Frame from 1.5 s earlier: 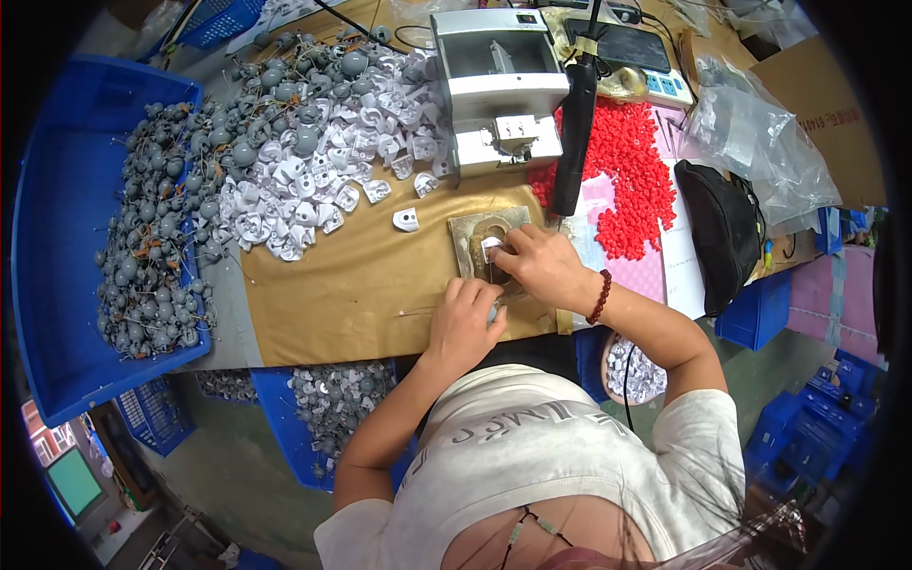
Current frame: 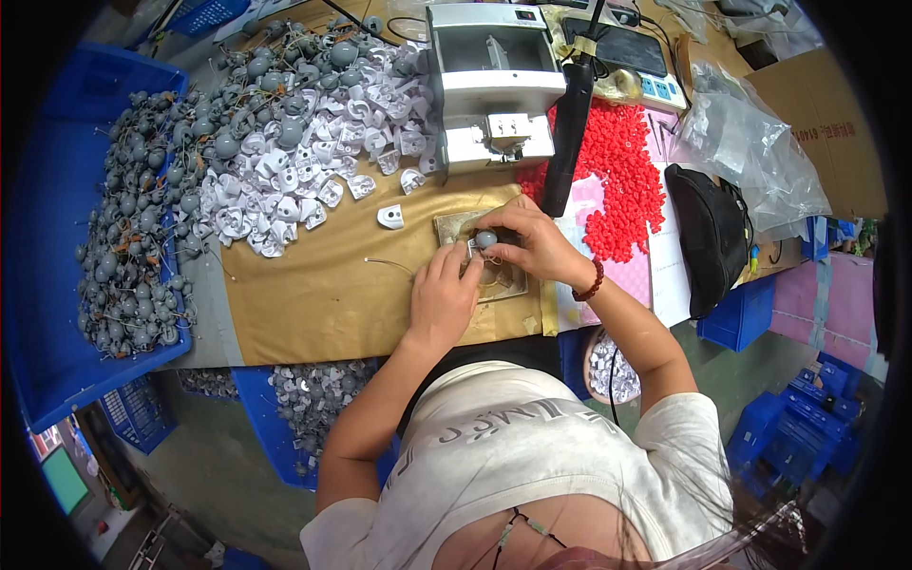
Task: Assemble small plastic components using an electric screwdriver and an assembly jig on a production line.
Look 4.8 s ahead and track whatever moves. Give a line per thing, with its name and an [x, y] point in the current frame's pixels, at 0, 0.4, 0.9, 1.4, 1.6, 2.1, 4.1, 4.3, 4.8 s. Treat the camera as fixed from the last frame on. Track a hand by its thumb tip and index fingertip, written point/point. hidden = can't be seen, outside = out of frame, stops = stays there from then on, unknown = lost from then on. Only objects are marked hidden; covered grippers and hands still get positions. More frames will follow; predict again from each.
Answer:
black electric screwdriver: [567, 135] [567, 135] [589, 128] [551, 50] [535, 69] [552, 168] [563, 118] stops
left hand: [471, 284]/[476, 260] [479, 262]/[477, 238] [480, 260]/[478, 236] [479, 259]/[477, 236] [478, 259]/[476, 238] [476, 259]/[477, 234] [479, 264]/[476, 240] [479, 263]/[477, 238] [470, 278]/[470, 252]
right hand: [489, 255]/[479, 225] [492, 246]/[488, 213] [562, 140]/[589, 122] [499, 58]/[518, 35] [487, 95]/[504, 61] [487, 215]/[503, 139] [483, 207]/[477, 213] [485, 192]/[477, 199] [507, 192]/[491, 190]

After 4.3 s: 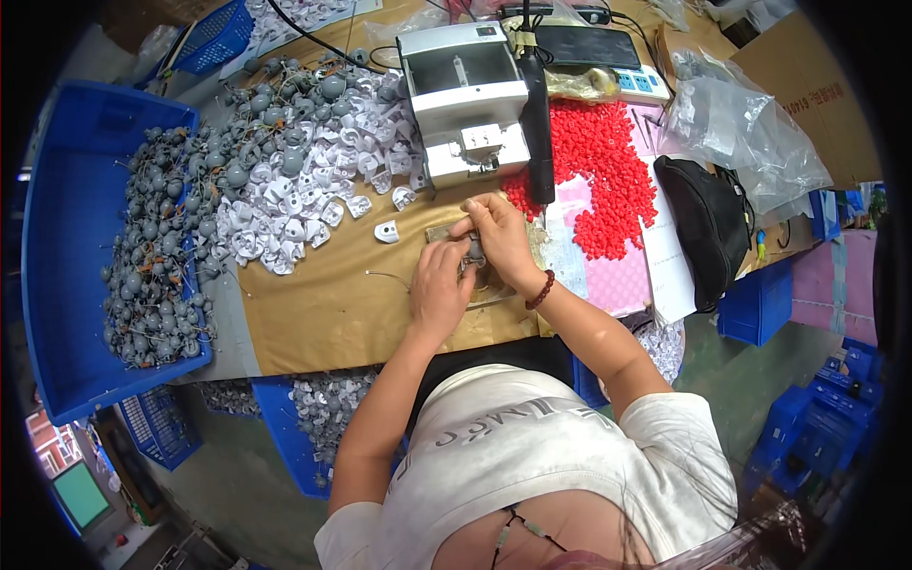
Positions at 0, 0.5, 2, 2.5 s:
small white plastic shell: [386, 232] [386, 232] [473, 259] [472, 256]
left hand: [470, 269]/[465, 246] [461, 283]/[458, 258] [470, 273]/[468, 261] [392, 212]/[378, 185]
right hand: [469, 202]/[464, 209] [489, 200]/[476, 199] [531, 231]/[531, 224] [516, 248]/[510, 239]

